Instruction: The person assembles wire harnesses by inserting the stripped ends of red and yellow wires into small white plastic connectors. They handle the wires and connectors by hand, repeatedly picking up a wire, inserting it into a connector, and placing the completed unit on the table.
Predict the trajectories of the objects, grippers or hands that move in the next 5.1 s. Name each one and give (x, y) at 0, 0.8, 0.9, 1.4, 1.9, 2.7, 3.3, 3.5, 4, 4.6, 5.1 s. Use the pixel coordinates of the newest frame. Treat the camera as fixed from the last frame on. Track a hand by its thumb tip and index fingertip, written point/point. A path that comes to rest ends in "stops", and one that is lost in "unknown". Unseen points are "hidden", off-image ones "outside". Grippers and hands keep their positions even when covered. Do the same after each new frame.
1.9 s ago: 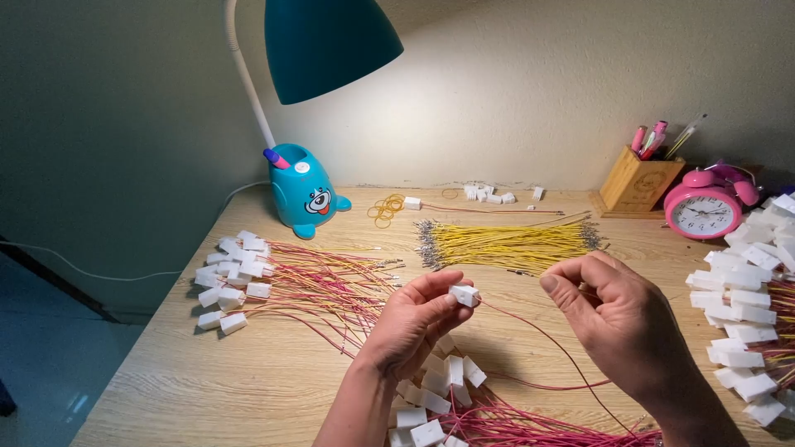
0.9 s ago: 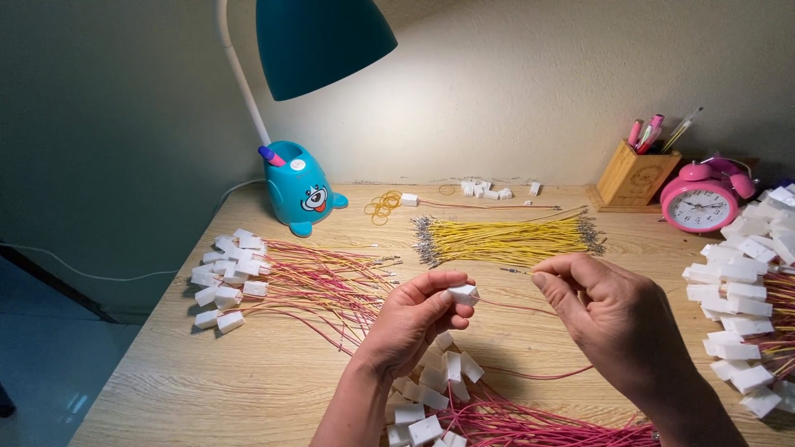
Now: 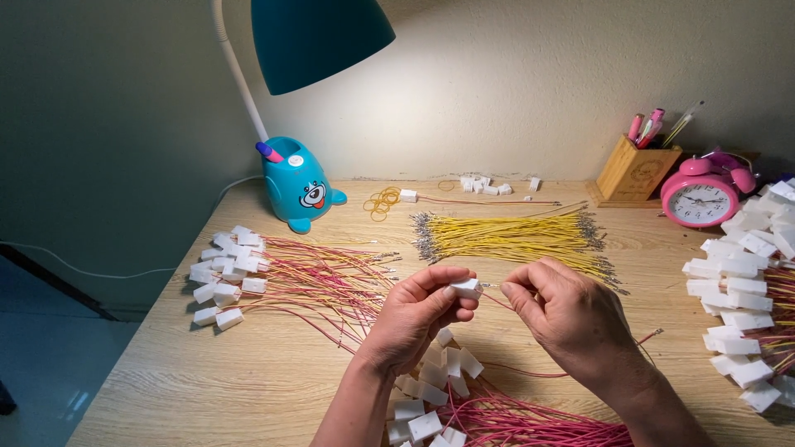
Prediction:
yellow wire: (499, 286) (524, 296) (527, 297) (495, 291) stops
left hand: (458, 290)/(469, 276) (466, 295)/(478, 282) (468, 296)/(480, 284) (466, 291)/(474, 277) (469, 290)/(473, 275) (465, 292)/(473, 278) (463, 293)/(470, 277) (465, 294)/(473, 280) (465, 294)/(473, 280) (472, 299)/(479, 285) (466, 293)/(476, 281)
right hand: (509, 288)/(515, 296) (492, 295)/(486, 300) (493, 294)/(492, 305) (498, 293)/(488, 291) (505, 291)/(507, 294) (502, 291)/(508, 295) (503, 289)/(510, 295) (503, 292)/(510, 295) (503, 291)/(509, 295) stops

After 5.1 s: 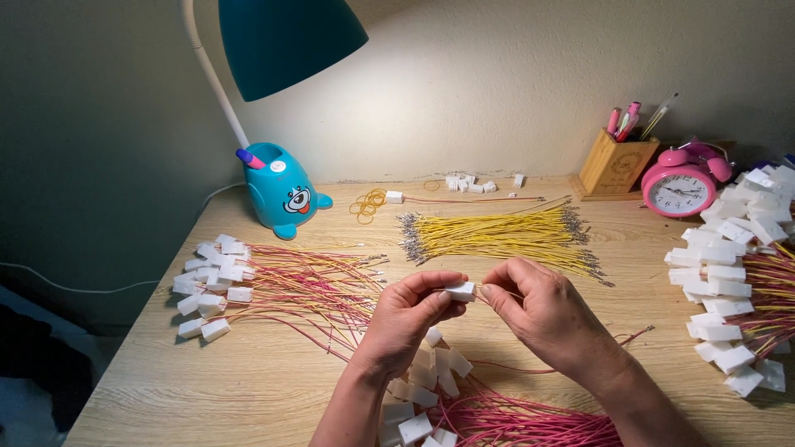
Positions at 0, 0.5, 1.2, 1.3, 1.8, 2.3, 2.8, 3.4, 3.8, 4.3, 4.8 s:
white connector with red wire: (461, 292) (465, 292) (461, 292) (460, 291) (462, 292) (463, 293) (464, 294) (462, 288) (467, 293) (420, 285) (292, 265)
yellow wire: (482, 289) (483, 289) (480, 291) (479, 290) (480, 289) (482, 290) (482, 292) (483, 288) (488, 294) (464, 300) (389, 276)
left hand: (453, 293)/(462, 280) (458, 293)/(465, 280) (456, 292)/(463, 280) (453, 292)/(461, 278) (455, 292)/(463, 278) (456, 292)/(463, 278) (457, 292)/(465, 279) (455, 289)/(462, 270) (459, 294)/(468, 278) (410, 290)/(420, 271) (281, 265)/(294, 253)
right hand: (483, 291)/(490, 294) (487, 292)/(491, 294) (482, 293)/(483, 304) (479, 291)/(480, 302) (483, 292)/(487, 300) (483, 290)/(487, 298) (484, 293)/(492, 304) (488, 290)/(484, 297) (489, 293)/(493, 306) (477, 301)/(471, 312) (491, 284)/(495, 293)

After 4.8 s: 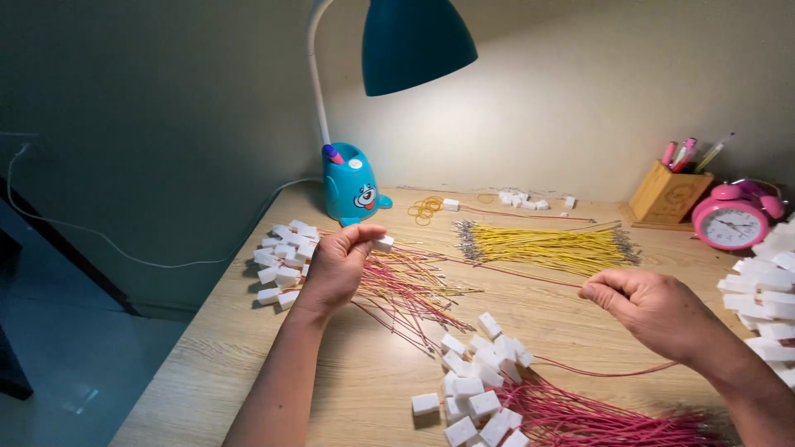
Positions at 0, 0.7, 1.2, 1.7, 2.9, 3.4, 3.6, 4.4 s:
white connector with red wire: (383, 243) (353, 256) (332, 264) stops
white connector with red wire: (520, 354) (520, 354) (554, 334) (554, 287) (540, 293) (529, 289) stops
left hand: (374, 241)/(386, 232) (307, 223)/(324, 215) (509, 296)/(521, 282) (528, 286)/(538, 262) (527, 297)/(532, 282) (520, 296)/(526, 281) (518, 293)/(524, 281) (518, 286)/(522, 277)
right hand: (585, 291)/(584, 301) (566, 328)/(561, 315) (576, 348)/(580, 352) (573, 296)/(569, 300) (566, 258)/(561, 259) (528, 255)/(525, 251) (525, 252)/(527, 255) (571, 238)/(575, 240)

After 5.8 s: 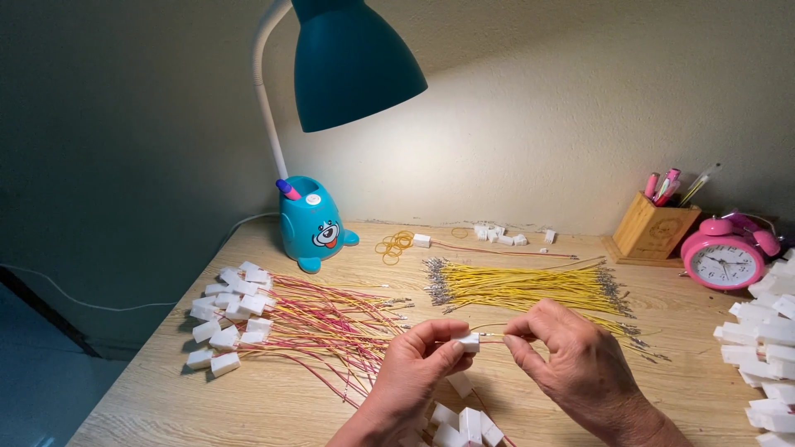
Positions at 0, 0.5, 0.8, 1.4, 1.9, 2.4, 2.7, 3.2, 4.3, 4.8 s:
white connector with red wire: (467, 341) (464, 344) (463, 345) (470, 348) (471, 349) (473, 352) (473, 352) (474, 352) (427, 311) (268, 277)
yellow wire: (507, 335) (513, 334) (508, 343) (503, 348) (498, 349) (494, 354) (494, 353) (494, 351) (498, 346) (363, 313)
left hand: (464, 343)/(466, 328) (460, 346)/(466, 326) (461, 347)/(465, 323) (464, 350)/(470, 330) (469, 350)/(471, 333) (468, 356)/(476, 338) (467, 354)/(475, 339) (467, 351)/(475, 338) (418, 315)/(430, 297) (258, 283)/(268, 263)
right hand: (511, 339)/(515, 344) (520, 339)/(521, 344) (512, 344)/(515, 351) (507, 341)/(511, 348) (500, 346)/(506, 348) (502, 354)/(505, 361) (504, 354)/(505, 359) (499, 352)/(502, 364) (506, 354)/(508, 376) (500, 361)/(494, 361)

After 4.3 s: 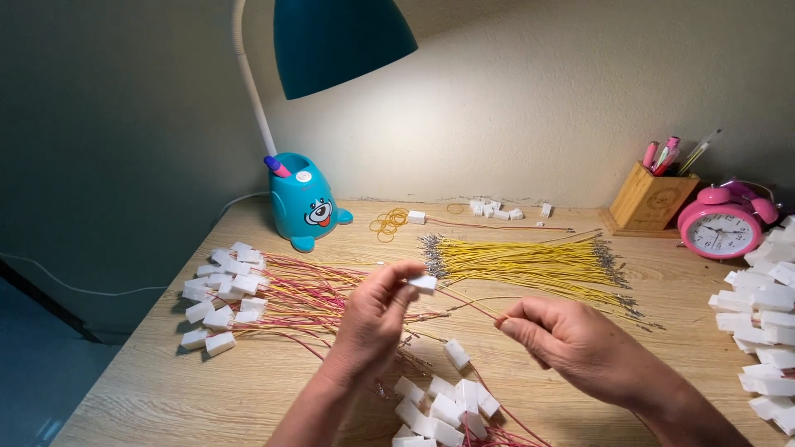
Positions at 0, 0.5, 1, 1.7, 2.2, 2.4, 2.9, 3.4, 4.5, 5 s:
white connector with red wire: (422, 284) (260, 256) (256, 267) (280, 265) stops
yellow wire: (494, 318) (359, 291) hidden hidden hidden hidden hidden hidden hidden hidden
white connector with red wire: (456, 354) (456, 354) (456, 354) (465, 328) (471, 308) (463, 295) (447, 284) (464, 295) (470, 301) (472, 304)
yellow wire: (547, 300) (547, 300) (547, 300) (560, 321) (544, 333) (595, 331) (624, 395) (591, 281) (530, 287) (524, 301)
left hand: (413, 290)/(425, 271) (250, 262)/(260, 242) (237, 268)/(249, 252) (446, 366)/(458, 369) (466, 307)/(483, 299) (461, 297)/(472, 283) (441, 283)/(449, 268) (462, 303)/(466, 282) (459, 301)/(466, 289) (462, 305)/(466, 288)
right hand: (502, 326)/(504, 347) (497, 333)/(490, 333) (481, 302)/(477, 295) (468, 306)/(484, 313) (506, 354)/(504, 332) (561, 336)/(557, 352) (604, 407)/(647, 413) (598, 288)/(601, 293) (531, 294)/(535, 299) (522, 308)/(530, 313)

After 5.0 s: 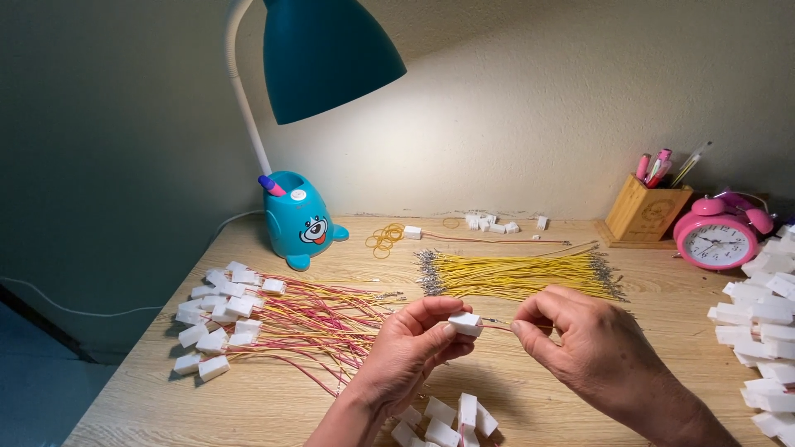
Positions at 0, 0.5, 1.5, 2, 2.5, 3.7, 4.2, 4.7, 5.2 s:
white connector with red wire: (466, 324) (464, 324) (484, 346) (482, 344) (475, 328) (481, 334) (487, 350) (483, 331) (480, 330)
yellow wire: (515, 324) (530, 329) (528, 339) (526, 339) (545, 331) (544, 332) (533, 344) (556, 330) (557, 335)
left hand: (456, 325)/(460, 308) (456, 326)/(460, 308) (481, 334)/(485, 341) (479, 329)/(486, 338) (470, 333)/(478, 319) (472, 329)/(483, 320) (486, 337)/(487, 344) (477, 336)/(485, 324) (472, 335)/(481, 306)
right hand: (516, 328)/(524, 333) (517, 330)/(522, 335) (505, 341)/(508, 347) (500, 339)/(509, 346) (527, 327)/(539, 337) (522, 332)/(533, 341) (510, 347)/(518, 352) (531, 327)/(544, 338) (535, 333)/(545, 343)

